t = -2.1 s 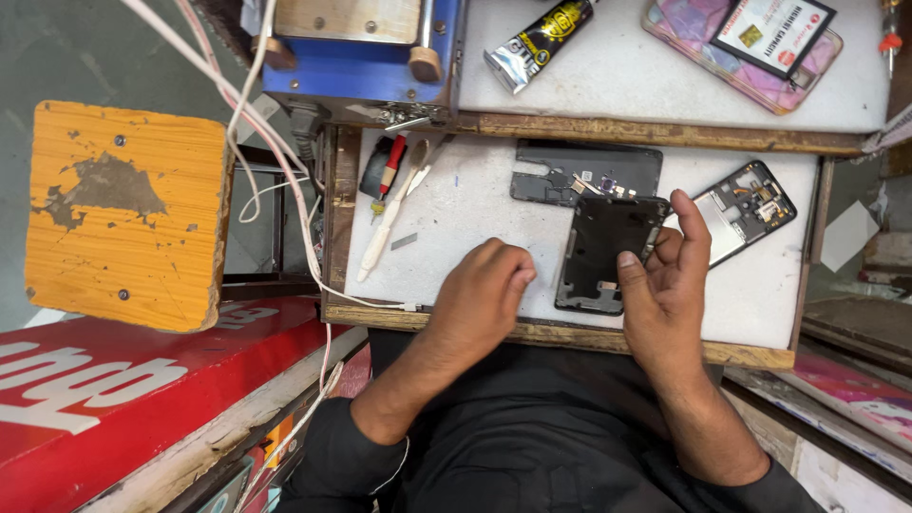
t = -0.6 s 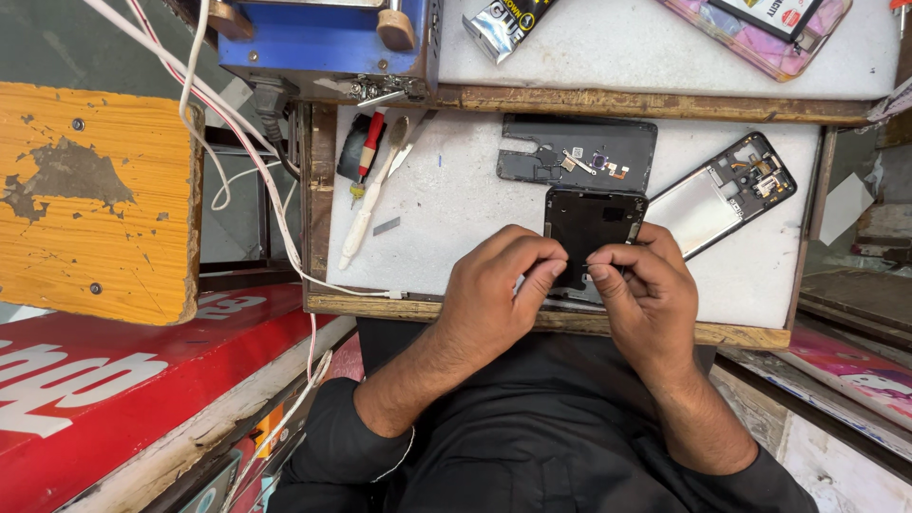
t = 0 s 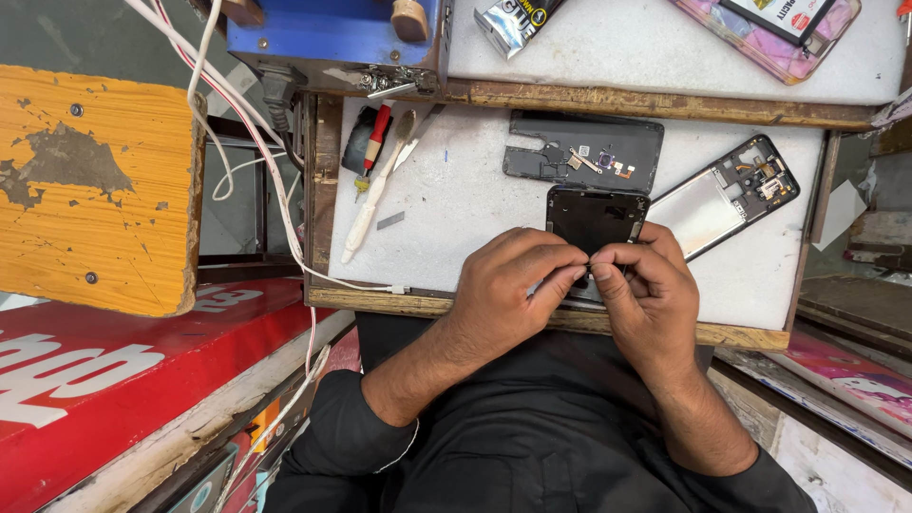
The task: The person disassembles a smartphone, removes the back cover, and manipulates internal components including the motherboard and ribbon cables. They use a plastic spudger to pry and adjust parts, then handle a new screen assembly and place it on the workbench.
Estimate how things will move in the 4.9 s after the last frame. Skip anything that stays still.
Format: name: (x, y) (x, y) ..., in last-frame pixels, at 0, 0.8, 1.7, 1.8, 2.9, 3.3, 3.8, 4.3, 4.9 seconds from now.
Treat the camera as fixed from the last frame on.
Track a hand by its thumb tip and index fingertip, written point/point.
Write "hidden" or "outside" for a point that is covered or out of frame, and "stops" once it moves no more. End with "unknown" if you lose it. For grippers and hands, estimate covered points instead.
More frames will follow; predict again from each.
black phone screen assembly: (596, 239) (569, 288) (549, 342) (549, 344) (551, 351) (553, 349) (550, 352) (549, 353) (567, 352)
left hand: (582, 273)/(577, 259) (545, 249)/(542, 237) (552, 275)/(550, 260) (552, 277)/(550, 261) (556, 285)/(554, 271) (557, 287)/(558, 267) (553, 291)/(556, 261) (564, 284)/(555, 266) (572, 318)/(581, 267)
right hand: (597, 265)/(598, 259) (594, 297)/(633, 241) (594, 336)/(585, 270) (596, 337)/(587, 271) (596, 345)/(588, 277) (595, 345)/(590, 278) (595, 348)/(589, 283) (595, 351)/(589, 282) (613, 316)/(606, 291)

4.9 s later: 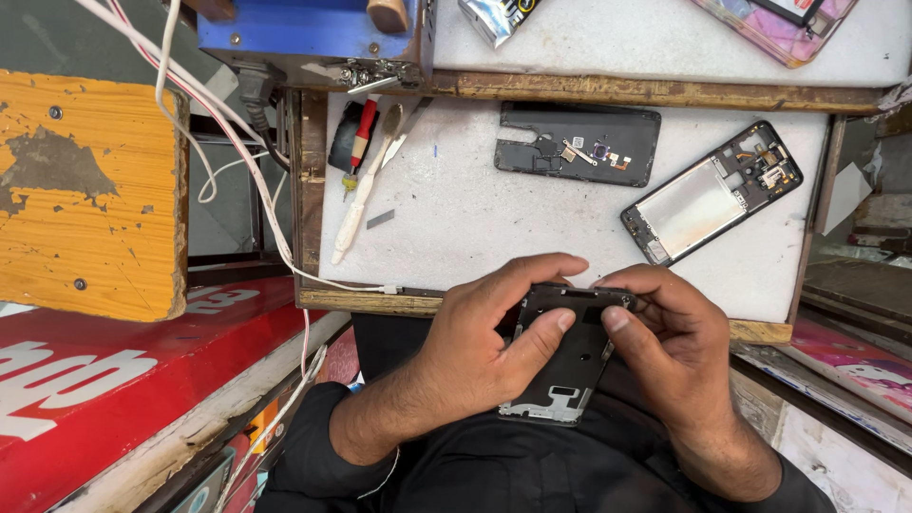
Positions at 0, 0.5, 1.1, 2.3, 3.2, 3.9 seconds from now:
black phone screen assembly: (566, 352) (575, 349) (575, 351) (570, 352) (523, 242) (528, 245)
left hand: (569, 318)/(579, 265) (576, 335)/(585, 290) (578, 337)/(586, 292) (577, 329)/(587, 273) (502, 287)/(544, 216) (484, 290)/(489, 219)
right hand: (614, 314)/(606, 288) (610, 316)/(605, 300) (608, 318)/(606, 304) (598, 316)/(603, 305) (771, 273)/(766, 271) (602, 298)/(595, 263)

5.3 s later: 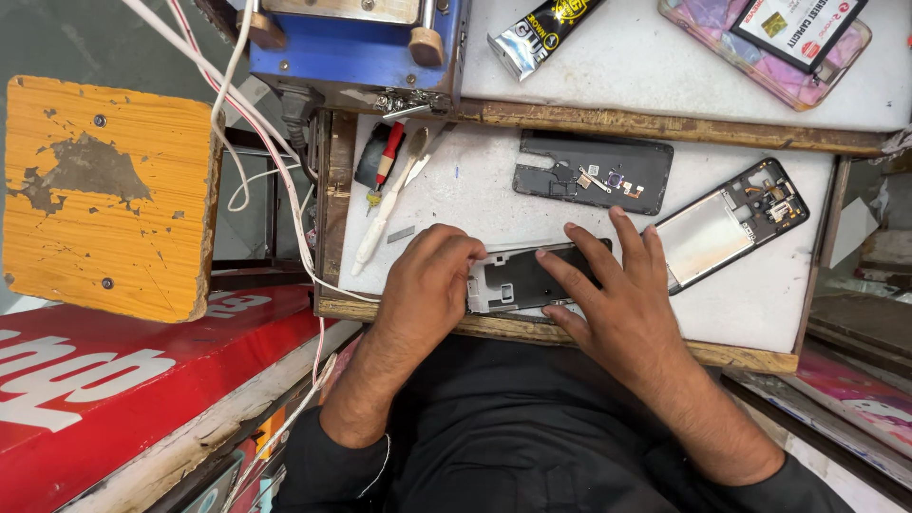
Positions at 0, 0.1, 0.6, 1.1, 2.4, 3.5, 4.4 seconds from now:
left hand: (467, 263)/(480, 249) (482, 268)/(488, 250) (516, 261)/(507, 262) (514, 240)/(503, 217) (503, 263)/(516, 248) (383, 240)/(373, 241) (386, 95)/(376, 88)
right hand: (551, 314)/(541, 259) (550, 315)/(538, 253) (552, 310)/(558, 239) (582, 310)/(581, 276) (645, 302)/(647, 301) (888, 315)/(876, 332) (803, 289)/(785, 308)

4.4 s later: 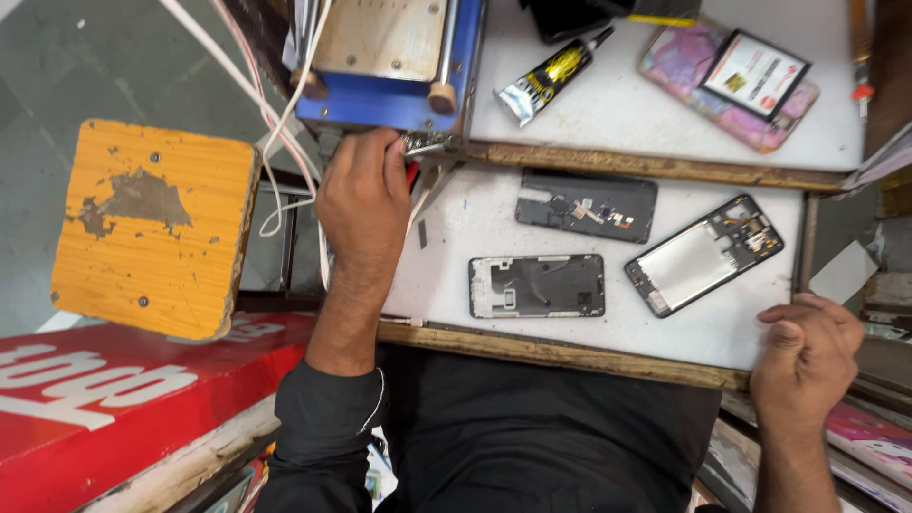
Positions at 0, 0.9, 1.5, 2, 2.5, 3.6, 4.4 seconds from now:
phone frame with silver plate: (704, 255) (704, 255) (704, 255) (704, 255) (704, 255) (704, 255) (723, 236)
left hand: (398, 142)/(390, 136) (367, 262)/(327, 231) (357, 285)/(352, 262) (433, 309)/(425, 297) (429, 310)/(418, 307) (545, 316)/(544, 297) (681, 293)/(689, 267)
right hand: (779, 311)/(767, 330) (722, 307)/(777, 272) (727, 301)/(782, 269) (737, 293)/(788, 260) (724, 301)/(767, 271) (741, 304)/(754, 289) (750, 305)/(757, 287)

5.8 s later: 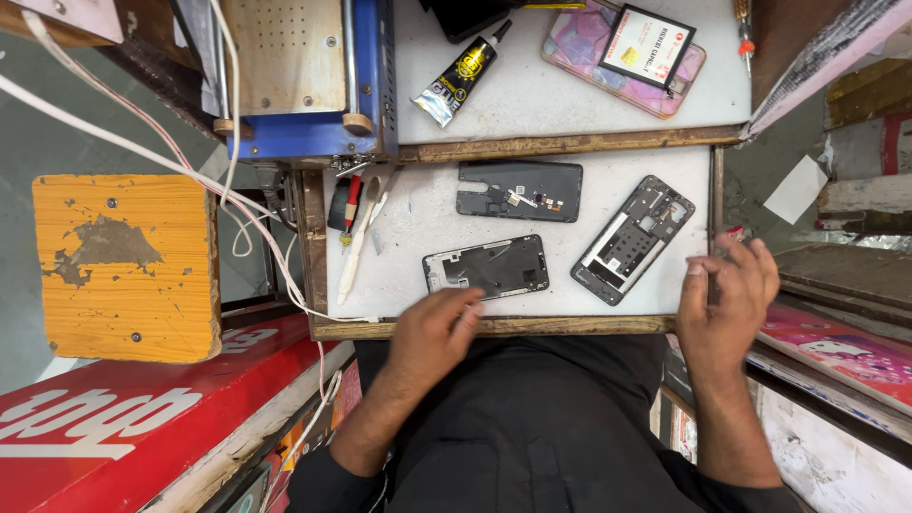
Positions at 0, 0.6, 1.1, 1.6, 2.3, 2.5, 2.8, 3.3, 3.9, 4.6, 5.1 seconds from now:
black phone screen assembly: (486, 269) (486, 265) (506, 256) stops
phone frame with silver plate: (633, 239) (633, 239) (633, 239) (632, 225) (650, 229) stops
black and yellow glue tube: (457, 78) (457, 78) (457, 78) (457, 78) (457, 78) (446, 78) (549, 17) (699, 15) (706, 19) stops
white toothbrush: (358, 242) (358, 242) (358, 242) (358, 242) (358, 242) (358, 242) (358, 242) (358, 242) (362, 200) (359, 217) (341, 212)
left hand: (478, 307)/(476, 289) (435, 288)/(418, 256) (454, 277)/(446, 250) (424, 286)/(421, 270) (418, 282)/(417, 272) (415, 282)/(414, 272) (413, 283)/(410, 273) (403, 291)/(403, 281) (400, 225)/(386, 213) (391, 248)/(374, 248) (344, 232)/(325, 216)
right hand: (697, 268)/(700, 261) (555, 306)/(555, 275) (576, 305)/(587, 276) (583, 259)/(593, 239) (507, 140)/(486, 99) (496, 73)/(453, 33) (565, 58)/(578, 8) (706, 60)/(740, 37) (599, 241)/(599, 238) (563, 302)/(559, 292) (566, 305)/(562, 294)

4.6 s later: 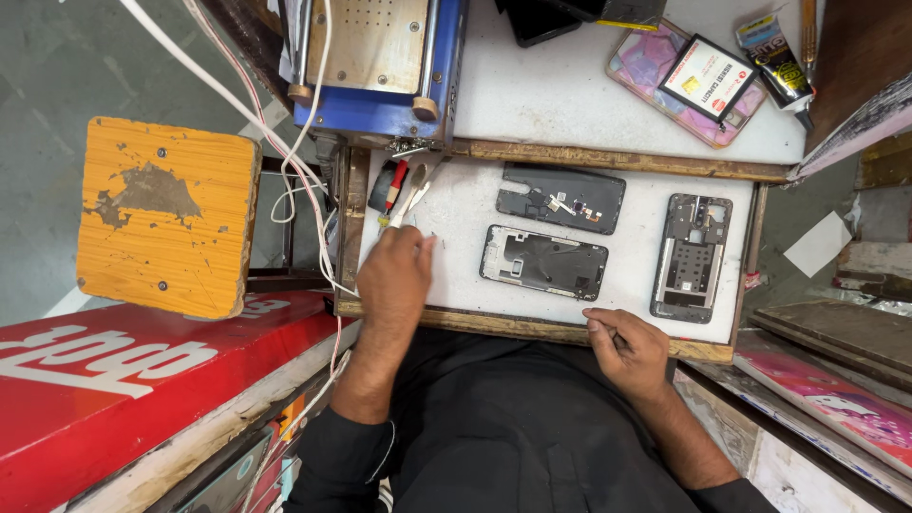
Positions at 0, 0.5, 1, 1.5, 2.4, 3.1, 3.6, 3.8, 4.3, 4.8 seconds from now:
white toothbrush: (402, 208) (385, 200) (432, 193) (395, 209) (356, 220) (386, 214) (546, 38) (528, 46) (481, 68) (481, 68)
red-handled craft knife: (395, 188) (395, 188) (426, 177) (384, 198) (350, 210) hidden hidden hidden (513, 64) (513, 64)
metal tweezers: (425, 187) (425, 187) (417, 194) (409, 201) (365, 192) (401, 196) hidden hidden hidden hidden
left hand: (432, 241)/(415, 239) (389, 220)/(373, 201) (424, 191)/(413, 180) (391, 222)/(374, 207) (362, 227)/(346, 216) (380, 243)/(373, 217) (534, 86)/(524, 33) (509, 37)/outside (481, 249)/(480, 224) (476, 278)/(478, 255)
right hand: (592, 317)/(589, 307) (595, 320)/(592, 309) (591, 319)/(589, 311) (592, 321)/(590, 312) (590, 321)/(588, 312) (593, 320)/(591, 310) (600, 318)/(598, 309) (599, 318)/(597, 308) (610, 314)/(603, 305) (605, 310)/(612, 285)

